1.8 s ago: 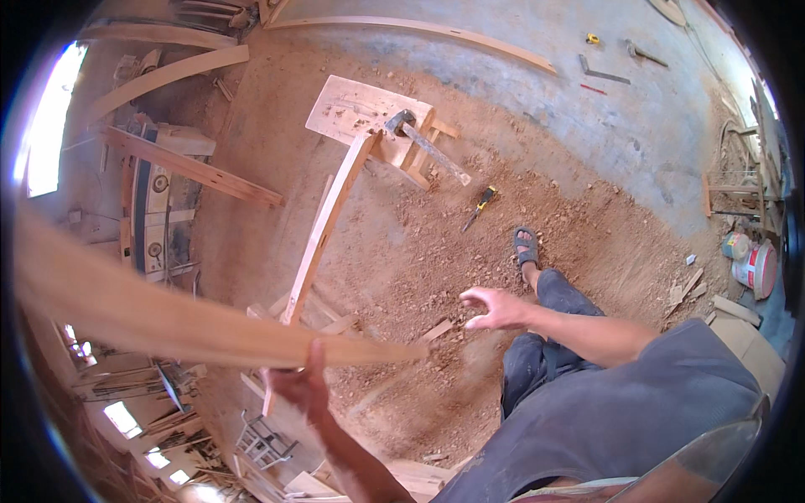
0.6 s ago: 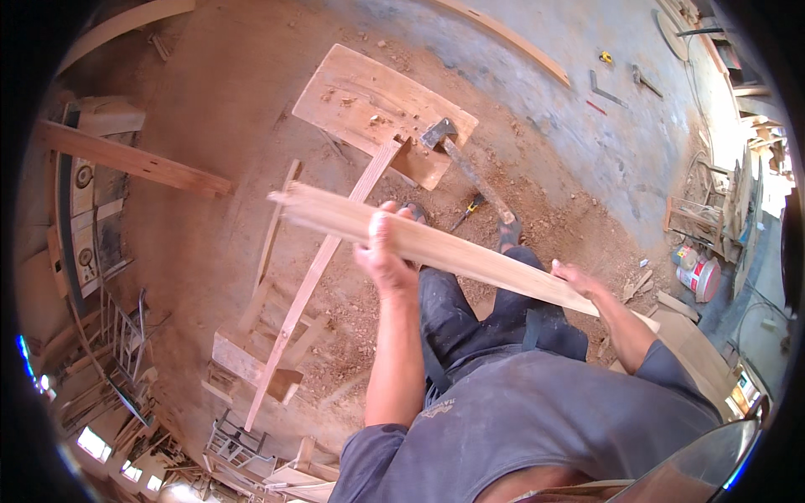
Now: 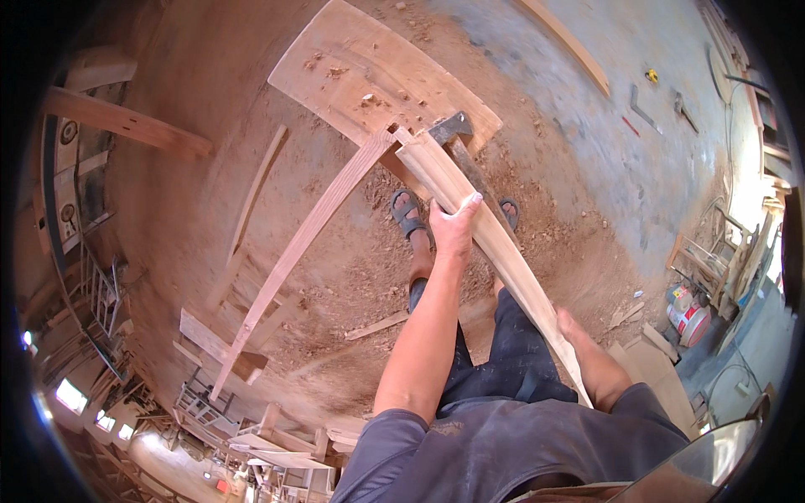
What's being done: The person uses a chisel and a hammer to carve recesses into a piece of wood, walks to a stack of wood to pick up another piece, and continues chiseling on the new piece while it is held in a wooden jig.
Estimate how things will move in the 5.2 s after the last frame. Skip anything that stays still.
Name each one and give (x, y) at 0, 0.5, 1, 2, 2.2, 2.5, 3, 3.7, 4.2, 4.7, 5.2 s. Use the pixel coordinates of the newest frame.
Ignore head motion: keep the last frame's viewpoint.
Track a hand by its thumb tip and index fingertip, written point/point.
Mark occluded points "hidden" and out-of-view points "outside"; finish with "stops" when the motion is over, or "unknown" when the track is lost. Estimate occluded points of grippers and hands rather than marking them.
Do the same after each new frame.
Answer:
curved wooden rail with tenon end: (506, 254) (500, 245) (495, 240) (478, 235) (484, 233) (483, 233) (496, 229) (497, 229) (498, 230) (496, 228) (491, 223)
long wooden rail with notched mortise end: (289, 258) (289, 258) (289, 258) (305, 245) (305, 247) (305, 245) (305, 252) (310, 251) (310, 250) (313, 248) (307, 252)
left hand: (477, 195)/(456, 187) (470, 192)/(455, 186) (468, 190)/(456, 183) (406, 154)/(341, 127) (415, 150)/(345, 136) (419, 153)/(342, 139) (425, 158)/(360, 141) (422, 150)/(377, 151) (421, 151)/(377, 147) (419, 154)/(380, 145) (419, 158)/(376, 147)
right hand: (551, 301)/(544, 308) (560, 299)/(556, 307) (560, 297)/(558, 308) (566, 309)/(568, 314) (572, 297)/(571, 309) (563, 304)/(561, 314) (572, 295)/(572, 308) (575, 293)/(574, 305) (575, 298)/(574, 304) (574, 300)/(574, 307) (570, 297)/(569, 308)

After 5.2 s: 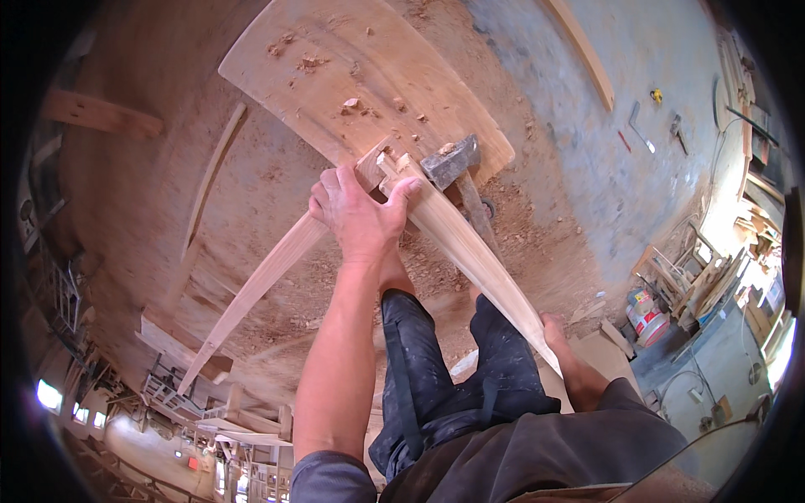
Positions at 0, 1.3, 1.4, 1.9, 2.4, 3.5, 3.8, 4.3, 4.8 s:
curved wooden rail with tenon end: (484, 267) (531, 152) (519, 150) (523, 170) stops
long wooden rail with notched mortise end: (270, 268) (276, 291) (273, 291) (364, 169) (318, 273) (264, 233) (282, 210) (351, 152) (330, 194)
chisel with black and yellow handle: hidden (461, 208) (461, 208) (461, 208) (461, 208) (451, 221) (494, 261) (490, 338) (301, 218)
left hand: (411, 186)/(358, 167) (347, 189)/(327, 145) (340, 189)/(323, 148) (351, 198)/(345, 156) (350, 214)/(333, 174) (275, 159)/(254, 142) (283, 131)/(282, 145) (329, 144)/(319, 142) (310, 254)/(363, 256)
right hand: (542, 313)/(539, 322) (568, 190)/(563, 190) (564, 197)/(562, 196) (507, 218)/(492, 214) (455, 247)/(452, 246) (437, 218)/(435, 223) (476, 251)/(472, 256) (469, 310)/(474, 309) (319, 279)/(333, 266)

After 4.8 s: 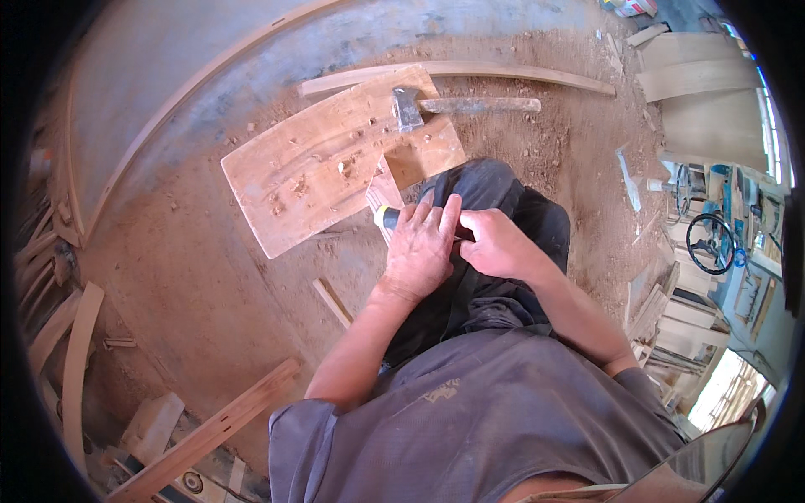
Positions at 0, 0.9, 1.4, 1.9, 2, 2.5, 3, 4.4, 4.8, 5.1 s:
chisel with black and yellow handle: (395, 219) (330, 272) (267, 252) (299, 162) (283, 162) (322, 149) (345, 135) (284, 164) (332, 153) (316, 159)
hatchet-style hammer with wooden handle: (463, 106) (453, 144) (445, 160) (445, 163) (443, 162) (445, 161) (491, 139) (545, 182) (523, 173) (426, 131)
left hand: (440, 244)/(455, 198) (326, 284)/(311, 249) (240, 270)/(212, 260) (308, 150)/(309, 126) (309, 137)/(307, 120) (345, 125)/(338, 117) (383, 137)/(376, 136) (308, 133)/(302, 151) (360, 138)/(353, 147) (379, 149)/(374, 141)
right hand: (460, 244)/(457, 230) (485, 171)/(481, 157) (453, 189)/(450, 183) (445, 191)/(444, 183) (442, 191)/(442, 183) (442, 190)/(444, 181) (478, 188)/(481, 169) (529, 222)/(538, 209) (512, 204)/(517, 184) (464, 147)/(461, 122)

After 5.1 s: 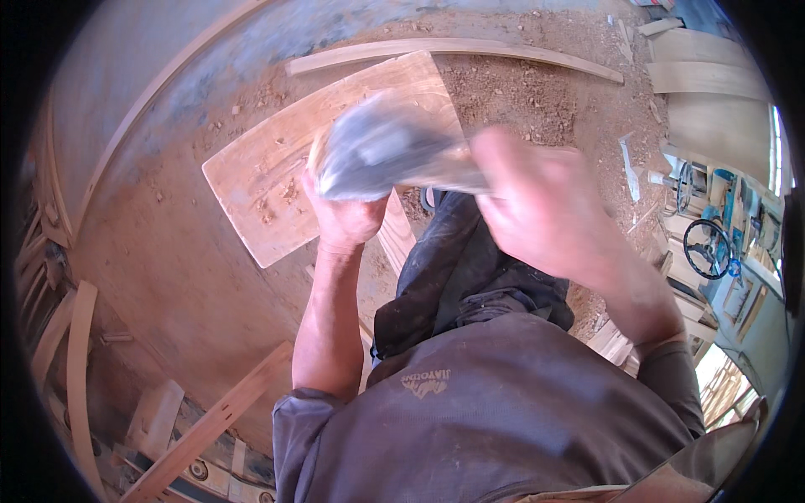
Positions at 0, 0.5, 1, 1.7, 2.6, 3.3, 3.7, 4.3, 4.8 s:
chisel with black and yellow handle: (310, 177) (286, 184) (340, 190) (311, 190) (270, 190) (432, 258) (424, 248) (430, 217) (417, 230)
hatchet-style hammer with wooden handle: (440, 166) (471, 169) (501, 153) (509, 184) (528, 205) (534, 228) (541, 231) (544, 252) (546, 239)
left hand: (380, 164)/(374, 155) (317, 166)/(314, 177) (380, 171)/(367, 176) (351, 165)/(340, 178) (266, 165)/(252, 156) (487, 242)/(453, 236) (479, 225)/(440, 228) (466, 181)/(435, 204) (445, 186)/(424, 217)
right hand: (482, 182)/(484, 157) (496, 192)/(501, 169) (501, 189)/(509, 159) (510, 218)/(519, 194) (522, 242)/(532, 212) (523, 266)/(535, 250) (527, 266)/(537, 250) (518, 260)/(526, 251) (526, 258)/(528, 237)

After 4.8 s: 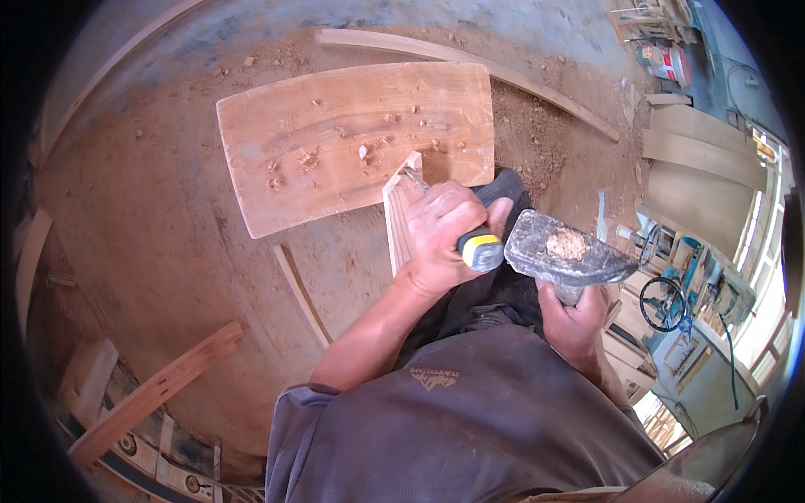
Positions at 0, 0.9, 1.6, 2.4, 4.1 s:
chisel with black and yellow handle: (467, 239) (491, 249) (494, 222) (457, 243) (368, 182)
hatchet-style hammer with wooden handle: (570, 270) (579, 270) (601, 296) (576, 278) (550, 264)
left hand: (503, 203)/(480, 227) (515, 218)/(495, 236) (513, 195)/(497, 211) (488, 202)/(474, 222) (357, 159)/(354, 161)
right hand: (548, 284)/(555, 266) (549, 288)/(564, 271) (550, 287)/(563, 269) (546, 295)/(562, 279) (531, 288)/(544, 272)

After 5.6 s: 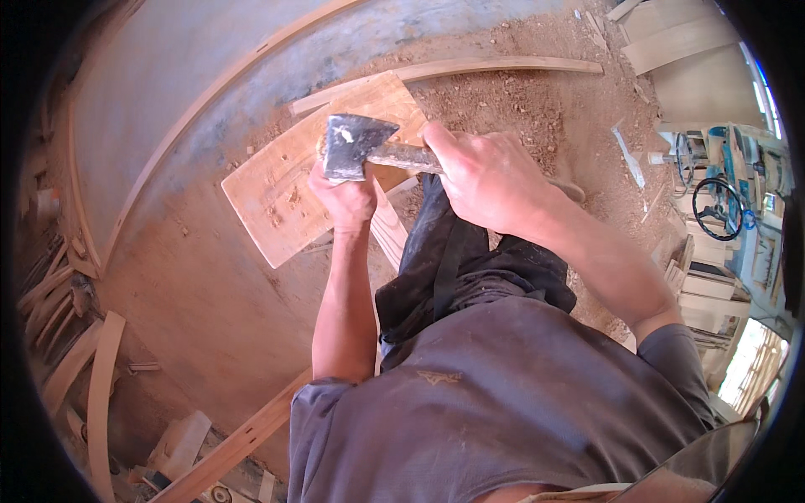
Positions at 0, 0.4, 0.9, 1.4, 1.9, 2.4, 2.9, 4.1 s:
long wooden rail with notched mortise end: (389, 230) (389, 230) (381, 233) (396, 249) (375, 229) (381, 222) stops
chisel with black and yellow handle: hidden (261, 204) (357, 250) (380, 262) (386, 254) (321, 225) (442, 178) (396, 126)
hatchet-style hammer with wooden handle: (405, 156) (523, 214) (521, 212) (566, 176) (531, 159) (513, 176) (511, 172) (536, 132)
left hand: (349, 154)/(348, 147) (252, 169)/(258, 182) (382, 244)/(373, 246) (395, 250)/(365, 256) (405, 248)/(376, 256) (352, 212)/(336, 202) (454, 156)/(436, 162) (419, 104)/(410, 97)
right hand: (453, 166)/(447, 147) (520, 244)/(526, 231) (522, 231)/(516, 221) (561, 187)/(558, 181) (525, 179)/(526, 169) (507, 205)/(509, 190) (504, 207)/(508, 192) (515, 171)/(523, 156)

